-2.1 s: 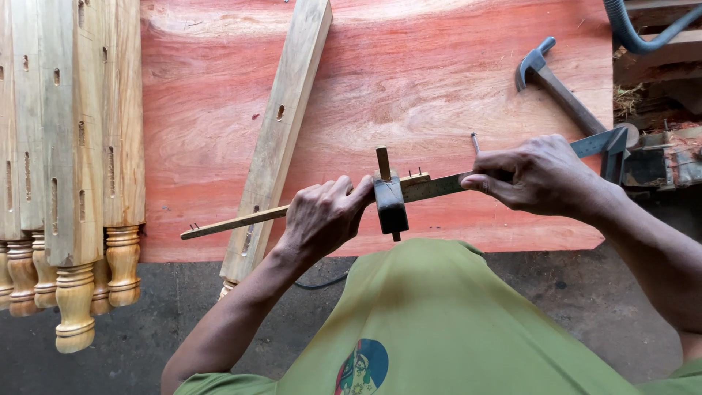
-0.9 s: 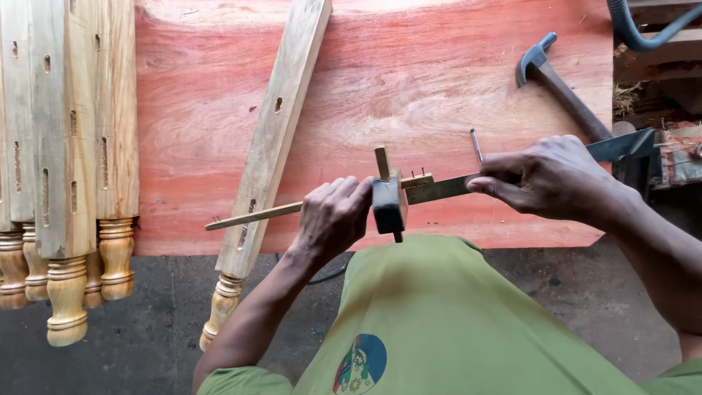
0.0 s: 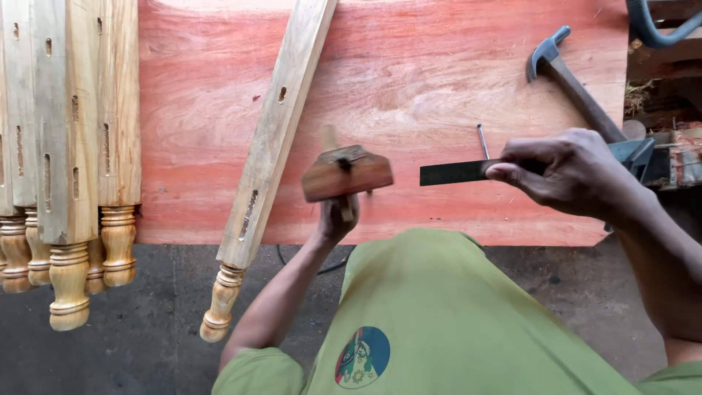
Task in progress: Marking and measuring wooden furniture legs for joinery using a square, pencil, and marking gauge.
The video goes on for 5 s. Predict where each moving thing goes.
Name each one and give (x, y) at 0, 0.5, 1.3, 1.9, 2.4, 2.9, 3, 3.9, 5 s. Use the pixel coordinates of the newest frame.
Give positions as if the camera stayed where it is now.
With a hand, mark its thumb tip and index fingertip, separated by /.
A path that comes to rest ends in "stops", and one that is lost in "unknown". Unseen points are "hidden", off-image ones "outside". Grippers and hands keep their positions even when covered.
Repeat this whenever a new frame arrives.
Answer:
wooden marking gauge: (346, 177) (390, 194) (395, 197) (357, 198) (378, 219) (447, 223) (445, 222) (368, 186) (371, 189)
metal try square: (565, 165) (585, 166) (566, 158) (571, 175) (559, 199) (462, 175) (460, 175) (548, 154) (533, 150)
left hand: (351, 184)/(359, 167) (368, 184)/(376, 175) (375, 187)/(373, 185) (348, 214)/(337, 226) (376, 239)/(380, 245) (428, 242)/(412, 233) (428, 241)/(411, 232) (348, 177)/(350, 168) (347, 177)/(346, 177)
right hand: (493, 169)/(509, 174) (489, 185)/(508, 187) (478, 182)/(496, 181) (512, 169)/(532, 179) (511, 192)/(533, 205) (472, 170)/(461, 165) (474, 171)/(460, 167) (456, 173)/(477, 176) (447, 167)/(469, 169)

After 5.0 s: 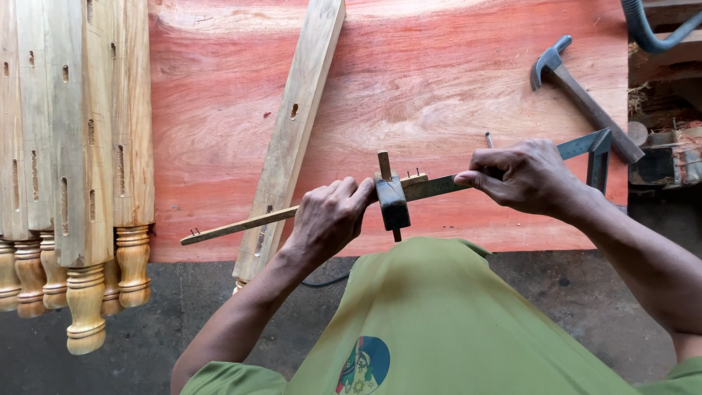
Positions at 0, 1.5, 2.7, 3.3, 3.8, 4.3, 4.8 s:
wooden marking gauge: (388, 201) (540, 301) outside outside (318, 48) (308, 53) (306, 20)
turned wooden furniture leg: (284, 157) (280, 175) (303, 58) (299, 67) (307, 154) (314, 153) (314, 156)
left hand: (364, 190)/(363, 190) (335, 194)/(295, 171) (310, 39)/(265, 19) (297, 25)/(270, 19) (301, 129)/(278, 114) (311, 136)/(281, 116) (314, 134)/(280, 117)
right hand: (461, 176)/(483, 177) (590, 294)/(533, 253) outside outside (314, 45)/(321, 18) (304, 51)/(308, 32) (302, 16)/outside

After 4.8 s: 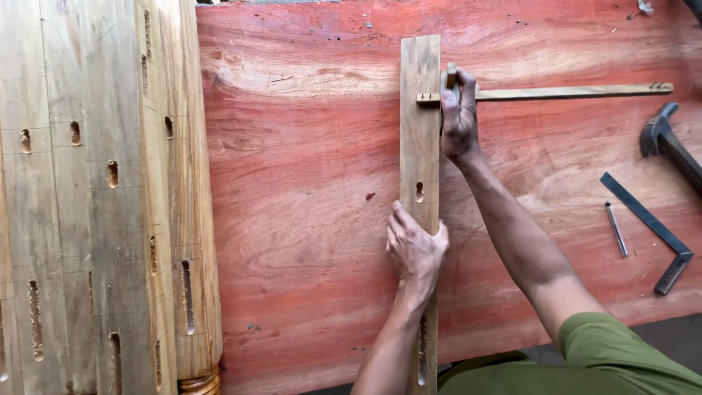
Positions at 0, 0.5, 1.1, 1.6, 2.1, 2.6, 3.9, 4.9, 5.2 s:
wooden marking gauge: (452, 97) (451, 120) (449, 39) (451, 58) (449, 61) (466, 19) outside outside outside
turned wooden furniture leg: (420, 239) (417, 241) (417, 239) (416, 241) (415, 235) (417, 239) outside outside outside
left hand: (441, 222)/(394, 202) (440, 225)/(396, 202) (437, 225)/(395, 202) (438, 223)/(390, 203) (437, 221)/(390, 202) (438, 219)/(391, 201) (526, 393)/(467, 366) outside/(481, 374) outside
right hand: (450, 92)/(451, 72) (449, 108)/(449, 89) (443, 36)/(440, 19) (450, 42)/(446, 28) (448, 58)/(445, 40) (468, 3)/outside (696, 328)/outside outside outside

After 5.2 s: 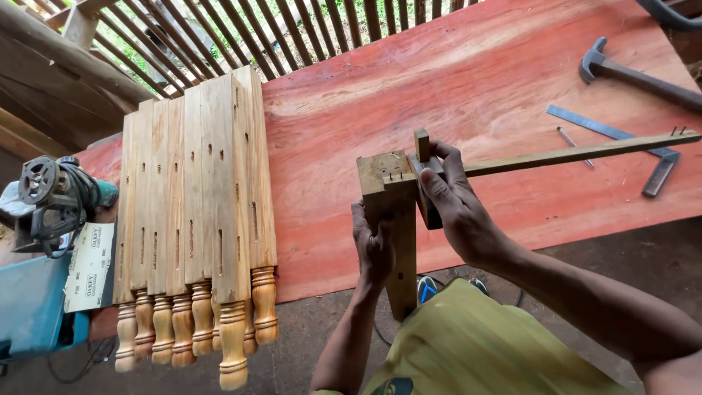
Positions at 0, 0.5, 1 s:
wooden marking gauge: (430, 178) (415, 148) (415, 139)
right hand: (430, 170)/(422, 147) (413, 135)/(407, 123) (412, 127)/(406, 116)

